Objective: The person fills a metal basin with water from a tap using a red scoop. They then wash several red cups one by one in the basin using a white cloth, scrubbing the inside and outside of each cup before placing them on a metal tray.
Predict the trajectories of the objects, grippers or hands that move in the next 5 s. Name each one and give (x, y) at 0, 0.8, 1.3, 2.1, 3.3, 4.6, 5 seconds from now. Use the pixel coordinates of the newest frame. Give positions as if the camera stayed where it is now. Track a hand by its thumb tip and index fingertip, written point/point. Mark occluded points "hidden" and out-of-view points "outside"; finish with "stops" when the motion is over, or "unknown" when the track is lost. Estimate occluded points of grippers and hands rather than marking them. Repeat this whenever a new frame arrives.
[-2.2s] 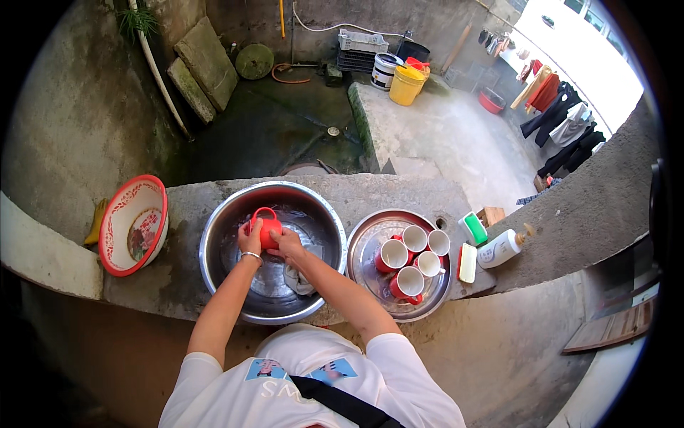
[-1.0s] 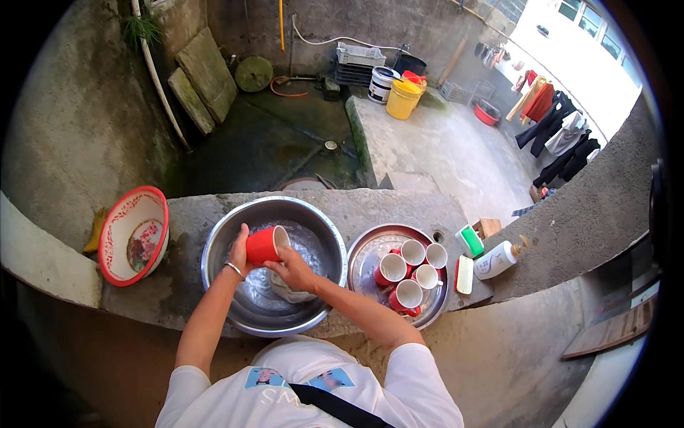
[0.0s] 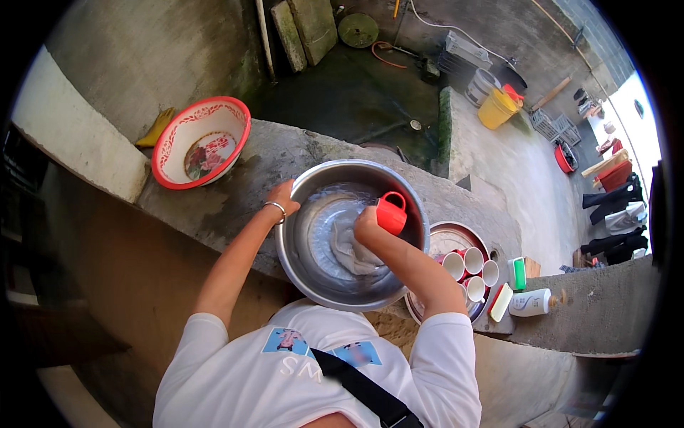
red mug with white interior: (390, 216) (329, 200) (339, 208) (335, 211) (357, 197) (353, 214) (358, 197)
white cloth: (353, 246) (353, 246) (353, 246) (377, 231) (373, 215) hidden (370, 217)
left hand: (297, 205)/(292, 183) (315, 184)/(321, 179) (330, 181)/(338, 189) (330, 186)/(322, 193) (351, 184)/(355, 178) (362, 188)/(360, 199) (353, 188)/(360, 175)
right hand: (368, 232)/(367, 224) (332, 195)/(328, 193) (339, 223)/(334, 211) (343, 237)/(345, 218) (349, 216)/(354, 199) (348, 239)/(344, 221) (344, 227)/(349, 207)

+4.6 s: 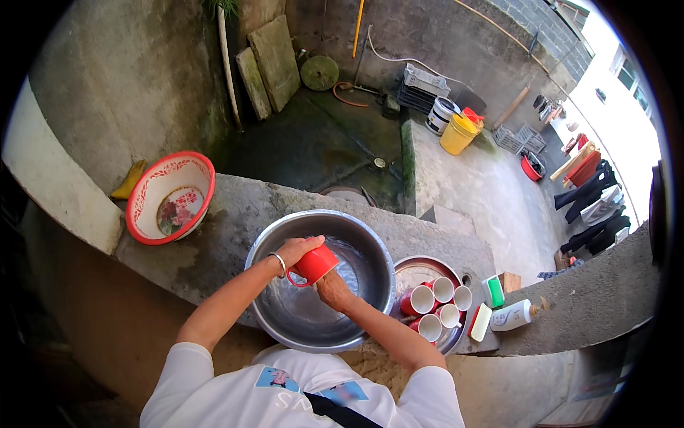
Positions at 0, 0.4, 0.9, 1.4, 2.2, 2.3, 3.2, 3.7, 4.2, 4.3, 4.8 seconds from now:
red mug with white interior: (315, 262) (317, 246) (319, 247) (312, 251) (319, 250) (327, 251) (320, 264) (334, 256) (411, 218) (420, 225) (413, 226)
white cloth: hidden (330, 264) (325, 267) (333, 294) stops
left hand: (320, 237)/(321, 247) (310, 239)/(318, 224) (317, 235)/(319, 227) (314, 242)/(303, 231) (310, 289)/(298, 248) (309, 289)/(300, 248) (305, 250)/(311, 250) (306, 248)/(321, 255) (317, 284)/(323, 285) (317, 286)/(322, 287) (312, 285)/(317, 285)
right hand: (315, 286)/(308, 269) (307, 275)/(310, 256) (306, 277)/(308, 256) (330, 262)/(325, 258) (326, 251)/(322, 247) (331, 255)/(328, 251) (335, 264)/(327, 260) (357, 255)/(341, 246) (424, 223)/(416, 219) (427, 226)/(424, 226) (423, 226)/(417, 225)

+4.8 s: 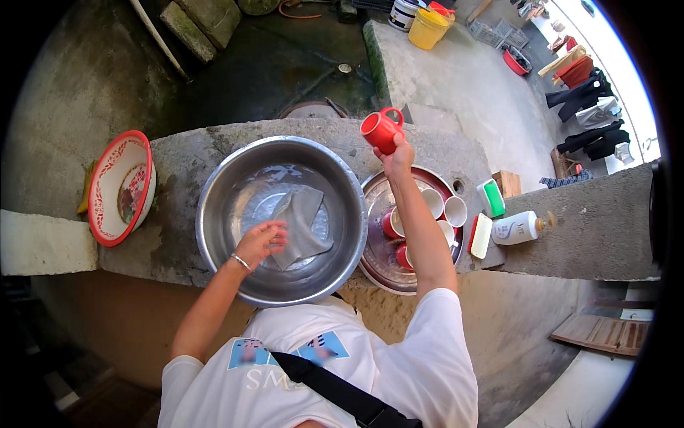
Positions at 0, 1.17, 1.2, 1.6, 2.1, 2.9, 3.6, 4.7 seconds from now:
red mug with white interior: (383, 132) (368, 143) stops
red mug with white interior: (394, 223) (394, 223) (401, 221) (408, 213) (275, 216) (253, 215) (259, 208) (256, 207)
white cloth: (300, 226) (300, 226) (300, 226) (300, 226) (300, 226) (294, 226) (282, 240) (285, 215)
left hand: (275, 227)/(283, 224) (284, 232)/(291, 229) (285, 232)/(292, 229) (290, 232)/(297, 228) (255, 201)/(283, 199) (257, 197)/(250, 199) (255, 200)/(255, 187) (234, 191)/(260, 184)
right hand: (395, 130)/(388, 129) (395, 227)/(404, 226) (394, 231)/(403, 230) (405, 230)/(403, 229) (295, 236)/(294, 224) (280, 204)/(276, 205) (261, 214)/(258, 200) (261, 235)/(260, 213)

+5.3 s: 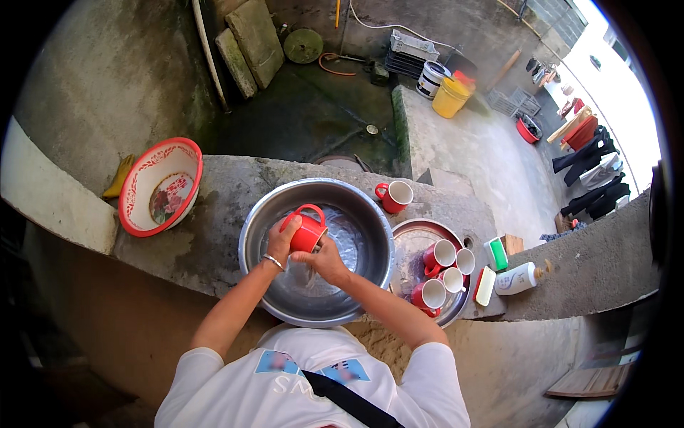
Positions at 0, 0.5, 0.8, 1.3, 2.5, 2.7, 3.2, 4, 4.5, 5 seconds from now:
white cloth: (314, 262) (318, 255) (320, 250) (322, 250) (325, 242) (321, 250) (314, 270) (319, 242) (315, 271) (320, 270)
left hand: (295, 217)/(301, 218) (304, 231)/(302, 211) (307, 225)/(304, 211) (297, 215)/(308, 213) (295, 223)/(286, 226) (296, 220)/(296, 224) (304, 224)/(307, 211) (296, 210)/(309, 213) (298, 211)/(310, 203) (309, 233)/(309, 210)
right hand: (295, 258)/(298, 238) (306, 257)/(307, 236) (302, 260)/(302, 236) (299, 265)/(300, 241) (329, 244)/(325, 234) (317, 233)/(310, 228) (307, 241)/(305, 234) (292, 260)/(301, 225) (300, 248)/(305, 225) (309, 252)/(309, 234)

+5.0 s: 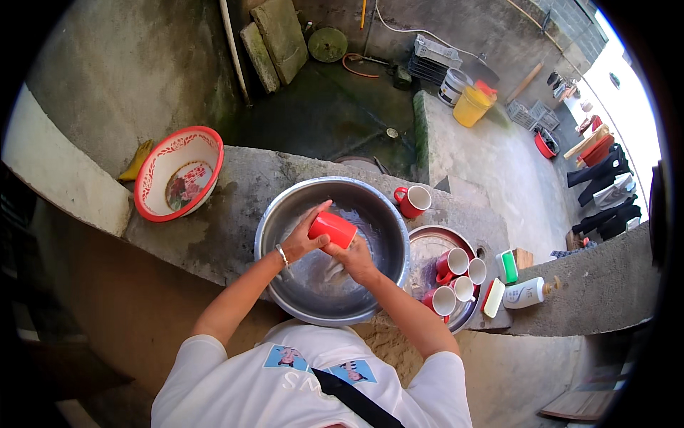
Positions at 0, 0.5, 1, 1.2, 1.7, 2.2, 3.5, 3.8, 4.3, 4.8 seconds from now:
red mug with white interior: (333, 230) (322, 243) (311, 239) (311, 241) (324, 236) (328, 237) (307, 240) (309, 243) stops
white cloth: (336, 269) (336, 253) (336, 242) (331, 248) (328, 271) hidden (339, 241) (327, 220) (333, 223) (353, 226)
left hand: (329, 231)/(330, 208) (320, 220)/(322, 229) (308, 219)/(307, 227) (307, 216)/(314, 228) (316, 216)/(327, 212) (318, 215)/(332, 219) (306, 213)/(310, 227) (315, 227)/(315, 229) (317, 219)/(312, 229) (308, 218)/(309, 231)
right hand: (327, 250)/(327, 232) (340, 261)/(330, 246) (340, 249)/(341, 237) (326, 240)/(325, 231) (320, 238)/(320, 226) (316, 262)/(319, 241) (342, 241)/(344, 231) (316, 243)/(319, 230) (323, 237)/(330, 222) (344, 230)/(350, 230)

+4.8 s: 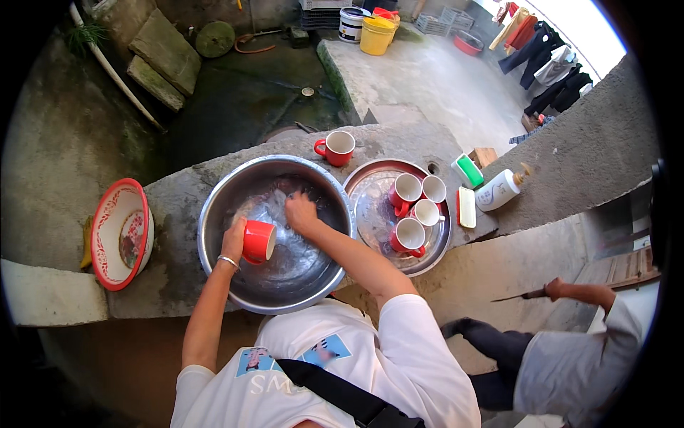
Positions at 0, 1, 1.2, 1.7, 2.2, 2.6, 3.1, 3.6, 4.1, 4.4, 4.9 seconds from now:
red mug with white interior: (258, 241) (271, 235) (252, 246) (267, 235) (261, 221) (260, 231) (257, 223) (257, 219) (263, 241) (247, 226) (266, 220)
white cloth: (289, 200) (267, 213) (253, 224) (279, 233) (280, 249) (269, 208) (273, 260) (280, 218) (308, 215) (319, 254) (300, 257)
left hand: (240, 216)/(249, 226) (251, 213)/(254, 219) (245, 211)/(251, 220) (245, 210)/(252, 217) (239, 209)/(248, 209) (246, 210)/(264, 218) (253, 219)/(247, 203) (250, 212)/(245, 191) (256, 218)/(265, 227) (230, 208)/(250, 217) (246, 205)/(264, 217)
right hand: (283, 209)/(288, 205) (264, 212)/(263, 219) (259, 236)/(259, 215) (262, 209)/(254, 220) (267, 216)/(268, 206) (267, 215)/(272, 205) (264, 224)/(267, 219) (270, 210)/(274, 208) (273, 223)/(271, 214) (289, 249)/(295, 229) (283, 224)/(282, 224)

